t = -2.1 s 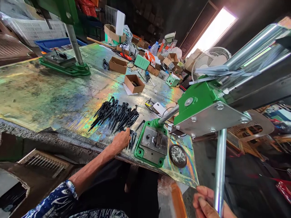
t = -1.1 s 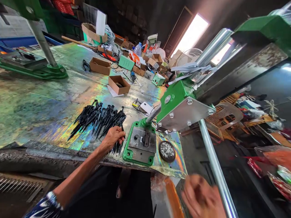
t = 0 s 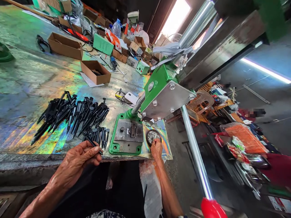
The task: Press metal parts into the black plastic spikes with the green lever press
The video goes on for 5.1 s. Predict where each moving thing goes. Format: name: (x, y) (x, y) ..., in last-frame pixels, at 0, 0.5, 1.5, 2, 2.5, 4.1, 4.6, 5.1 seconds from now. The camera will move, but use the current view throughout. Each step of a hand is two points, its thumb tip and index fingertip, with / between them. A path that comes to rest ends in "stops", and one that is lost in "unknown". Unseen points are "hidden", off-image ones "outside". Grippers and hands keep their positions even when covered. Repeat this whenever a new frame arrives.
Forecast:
steel press lever with red grip: (196, 154) (196, 154) (196, 154) (196, 154) (196, 154) hidden (173, 143) (171, 139)
black plastic spike: (92, 144) (107, 140) (102, 142) (117, 138) (130, 123) (138, 123) stops
small metal pin: hidden (141, 143) (115, 156) (121, 146) hidden hidden hidden hidden
left hand: (102, 149)/(99, 148) (117, 145)/(115, 146) (112, 146)/(112, 148) (122, 141)/(121, 142) (132, 128)/(132, 128) (134, 130)/(135, 128) stops
right hand: (152, 139)/(152, 140) (143, 141)/(141, 145) (116, 154)/(119, 160) (123, 146)/(123, 148) (149, 150)/(148, 145) unknown

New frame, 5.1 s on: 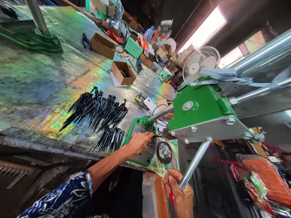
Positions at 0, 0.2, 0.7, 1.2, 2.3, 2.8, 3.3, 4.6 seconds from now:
steel press lever with red grip: (195, 165) (196, 165) (199, 169) (197, 161) (220, 191) (226, 188) (233, 185) (233, 185)
black plastic spike: (155, 136) (156, 139) (155, 135) (154, 134) (152, 132) (112, 137) hidden hidden
left hand: (150, 140)/(151, 138) (151, 140)/(151, 140) (149, 139)/(151, 137) (150, 139)/(150, 138) (149, 139)/(151, 136) (113, 142)/(114, 138) (109, 145)/(109, 137) (115, 144)/(109, 131)
right hand: (170, 175)/(170, 172) (171, 176)/(171, 171) (173, 180)/(170, 176) (171, 174)/(169, 171) (184, 196)/(180, 184) unknown

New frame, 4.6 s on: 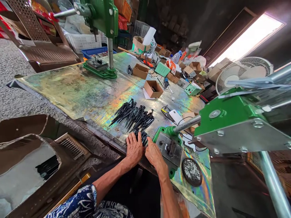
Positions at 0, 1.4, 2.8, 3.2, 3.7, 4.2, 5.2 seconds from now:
bundle of black plastic spikes: (141, 138) (137, 136) (136, 136) (138, 143) (138, 139) (133, 139) (137, 138)
left hand: (142, 144)/(139, 132) (139, 147)/(137, 134) (137, 145)/(136, 134) (139, 147)/(136, 135) (141, 143)/(140, 132) (140, 143)/(138, 130) (143, 145)/(137, 125)
right hand: (148, 147)/(146, 137) (141, 143)/(133, 134) (138, 139)/(139, 140) (141, 143)/(140, 141) (143, 143)/(144, 140) (139, 143)/(139, 139) (142, 134)/(138, 135)

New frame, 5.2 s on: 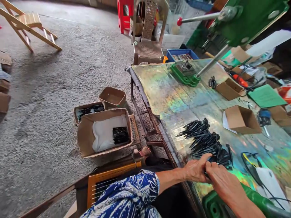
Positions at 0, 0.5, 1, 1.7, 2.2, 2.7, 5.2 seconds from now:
bundle of black plastic spikes: (207, 170) (204, 169) (210, 164) (211, 175) (221, 189) (178, 162) (109, 146)
left hand: (214, 186)/(211, 155) (212, 180)/(214, 172) (211, 171)/(210, 167) (221, 174)/(216, 175) (225, 187)/(222, 187) (187, 161)/(185, 159) (108, 144)/(106, 143)
right hand: (217, 172)/(207, 167) (217, 169)/(207, 164) (231, 179)/(220, 156) (226, 190)/(223, 174) (232, 214)/(241, 201) (203, 198)/(196, 185) (156, 180)/(154, 173)

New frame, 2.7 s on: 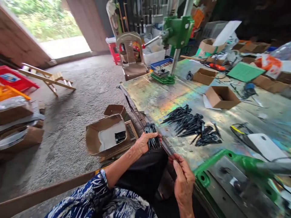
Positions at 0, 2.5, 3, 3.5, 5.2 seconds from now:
bundle of black plastic spikes: (152, 136) (112, 147) (111, 147) (112, 147) hidden
left hand: (159, 134)/(158, 134) (111, 146)/(109, 144) (110, 144)/(105, 143) (114, 148)/(116, 148) unknown
right hand: (175, 160)/(174, 154) (146, 161)/(147, 159) (147, 162)/(148, 160) (149, 165)/(150, 161) (148, 162)/(150, 160)

